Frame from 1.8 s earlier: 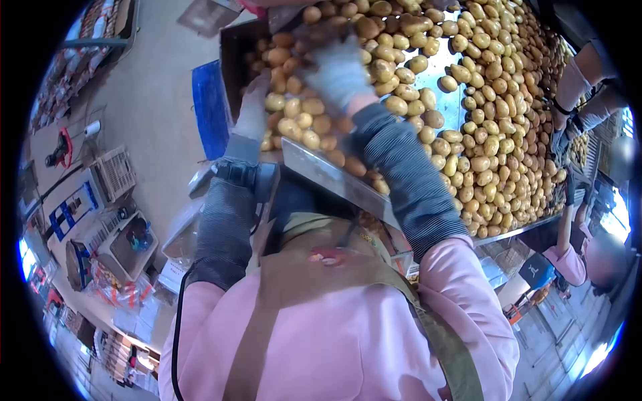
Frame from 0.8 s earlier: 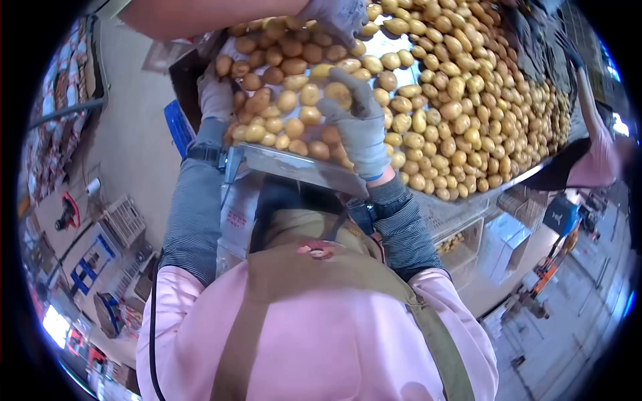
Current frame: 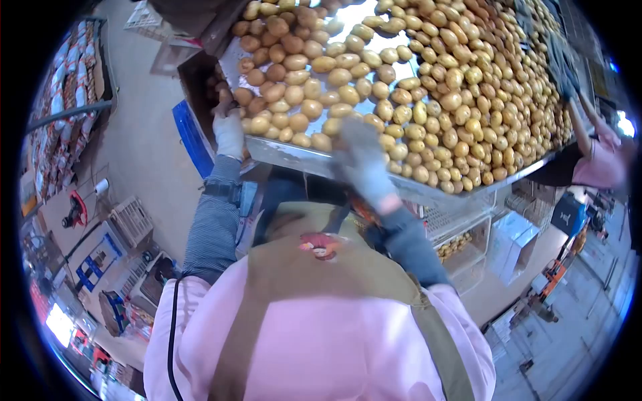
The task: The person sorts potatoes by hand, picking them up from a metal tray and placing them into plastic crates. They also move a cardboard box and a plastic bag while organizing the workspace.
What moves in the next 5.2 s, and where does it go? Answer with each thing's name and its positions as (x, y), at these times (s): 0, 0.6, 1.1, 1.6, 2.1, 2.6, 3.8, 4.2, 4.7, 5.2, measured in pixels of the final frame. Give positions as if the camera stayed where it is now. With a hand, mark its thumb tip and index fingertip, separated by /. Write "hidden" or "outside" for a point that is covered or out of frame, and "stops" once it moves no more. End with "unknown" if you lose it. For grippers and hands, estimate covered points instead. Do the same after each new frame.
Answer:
yellow potato: hidden hidden hidden hidden (336, 127) (454, 269) hidden hidden hidden hidden
yellow potato: hidden hidden hidden hidden hidden hidden (252, 110) (305, 117) hidden hidden
left hand: (237, 108)/(232, 96) (226, 91)/(227, 83) (214, 93)/(209, 88) (226, 64)/(222, 55) (275, 72)/(266, 61) (275, 121)/(276, 107) (245, 96)/(261, 95) (278, 123)/(277, 106) (260, 97)/(254, 89) (258, 110)/(253, 93)
right hand: (344, 152)/(359, 122) (253, 99)/(245, 81) (248, 102)/(241, 91) (312, 116)/(313, 89) (339, 125)/(338, 109) (451, 262)/(453, 263) (271, 104)/(269, 79) (306, 122)/(305, 102) (461, 207)/(464, 202) (317, 62)/(320, 47)

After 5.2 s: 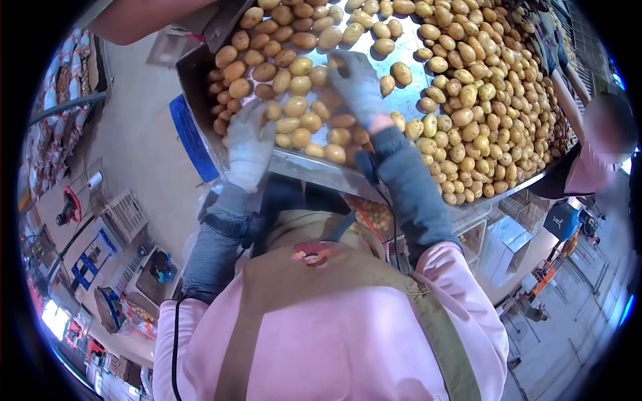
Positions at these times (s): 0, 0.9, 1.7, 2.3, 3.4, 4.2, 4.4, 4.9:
handful of three potatoes: hidden hidden hidden hidden (231, 133) (380, 176) (423, 194) (438, 275)
left hand: (269, 120)/(263, 101) (255, 112)/(231, 99) (293, 170)/(302, 161) (248, 113)/(241, 88) (228, 119)/(237, 105) (349, 131)/(336, 108) (419, 205)/(431, 176) (409, 216)/(409, 208)
right hand: (334, 71)/(338, 54) (318, 151)/(310, 127) (428, 244)/(431, 240) (297, 116)/(289, 89) (320, 63)/(327, 35) (383, 179)/(394, 142) (391, 202)/(420, 168) (445, 278)/(445, 256)

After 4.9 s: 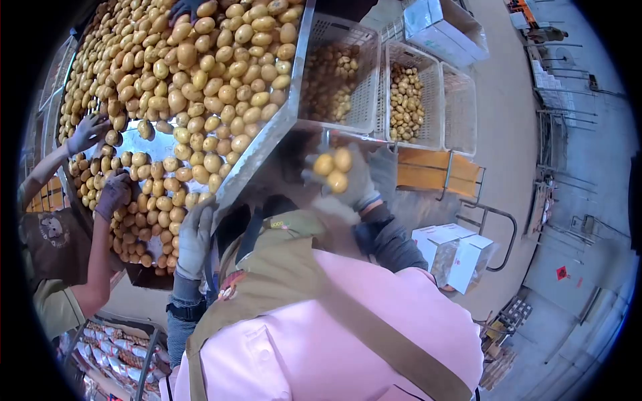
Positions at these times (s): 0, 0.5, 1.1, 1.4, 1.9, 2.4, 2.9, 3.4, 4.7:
left hand: (206, 210)/(210, 199) (170, 279)/(166, 275) (152, 268)/(143, 267) (151, 267)/(150, 264) (146, 266)/(145, 268) (153, 270)/(150, 270) (155, 272)/(154, 271) (151, 272)/(148, 272) (165, 261)/(155, 260)
right hand: (335, 165)/(324, 145) (265, 117)/(260, 100) (118, 244)/(105, 237) (168, 255)/(151, 251) (139, 248)/(125, 244) (129, 250)/(118, 244) (174, 245)/(148, 231) (136, 244)/(124, 247) (166, 243)/(137, 235)

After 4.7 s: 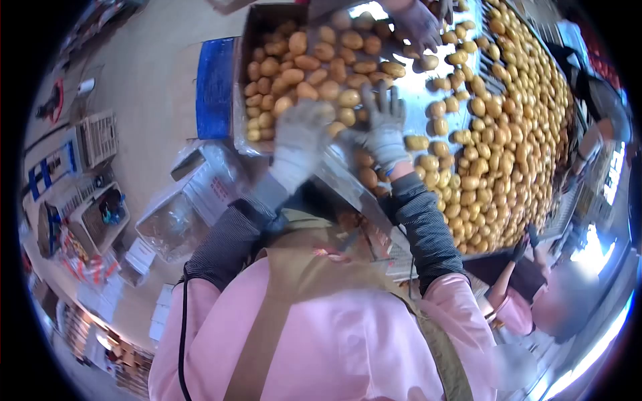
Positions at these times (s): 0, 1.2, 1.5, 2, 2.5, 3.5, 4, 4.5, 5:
white cardboard box with plastic liner: (186, 209) (170, 219) (169, 220) (168, 211) (181, 208) (227, 170) (237, 144) (273, 71) (248, 78)
left hand: (329, 134)/(332, 114) (206, 208)/(206, 213) (181, 224)/(185, 226) (164, 223)/(167, 224) (172, 215)/(178, 215) (219, 163)/(227, 163) (249, 139)/(243, 129) (264, 51)/(251, 39) (246, 137)/(235, 136)
right hand: (343, 129)/(367, 84) (293, 115)/(301, 78) (300, 100)/(291, 73) (313, 100)/(322, 70) (321, 104)/(328, 76) (324, 112)/(326, 82) (322, 112)/(324, 84) (327, 113)/(328, 84) (473, 1)/(485, 0)

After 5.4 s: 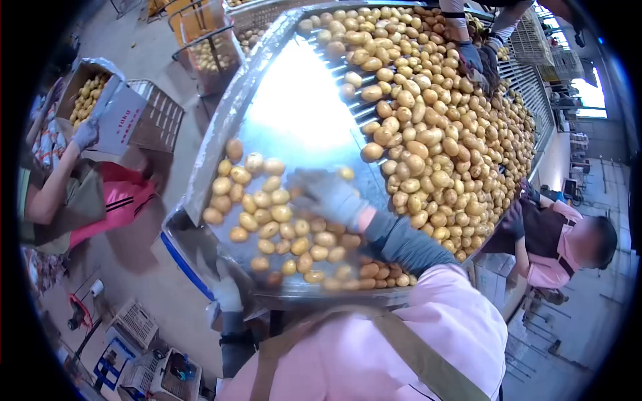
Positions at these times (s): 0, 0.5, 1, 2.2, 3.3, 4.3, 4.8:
handful of yellow potatoes: hidden hidden hidden hidden hidden (421, 189) (397, 290)
left hand: (221, 258)/(199, 248) (232, 244)/(230, 225) (208, 241)/(210, 226) (225, 286)/(209, 283) (256, 210)/(250, 198) (352, 221)/(354, 204) (374, 213)/(382, 194)
right hand: (300, 201)/(293, 179) (301, 172)/(301, 144) (259, 269)/(247, 250) (308, 273)/(298, 254) (446, 184)/(463, 169) (403, 185)/(419, 170) (399, 282)/(399, 268)

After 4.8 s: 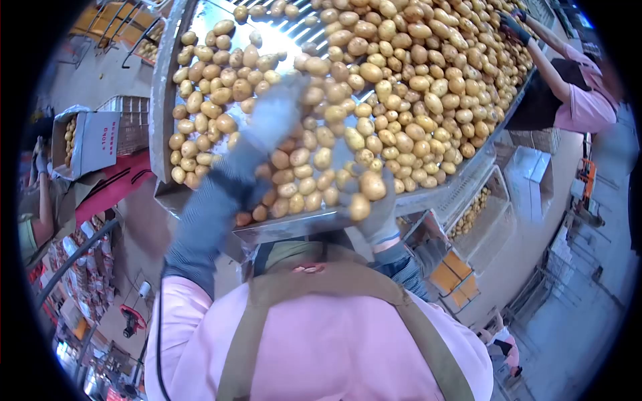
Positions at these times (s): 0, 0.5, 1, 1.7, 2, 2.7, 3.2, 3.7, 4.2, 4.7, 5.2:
handful of yellow potatoes: (366, 194) (425, 103) (385, 173) (402, 222) (451, 231) (471, 213) (468, 226) (482, 233) (570, 226) hidden hidden
left hand: (306, 108)/(312, 86) (287, 78)/(288, 77) (361, 88)/(373, 68) (421, 186)/(432, 171) (479, 165)/(489, 158) (455, 109)/(467, 101) (461, 115)/(460, 106) (481, 188)/(488, 175) (463, 160)/(467, 151) (417, 137)/(424, 117) (421, 135)/(422, 114)
right hand: (363, 183)/(367, 167) (429, 107)/(423, 99) (390, 162)/(388, 136) (400, 226)/(395, 203) (464, 227)/(453, 207) (486, 204)/(478, 194) (481, 225)/(474, 209) (486, 229)/(481, 216) (560, 233)/(560, 226) (474, 100)/(486, 87) (496, 123)/(500, 110)

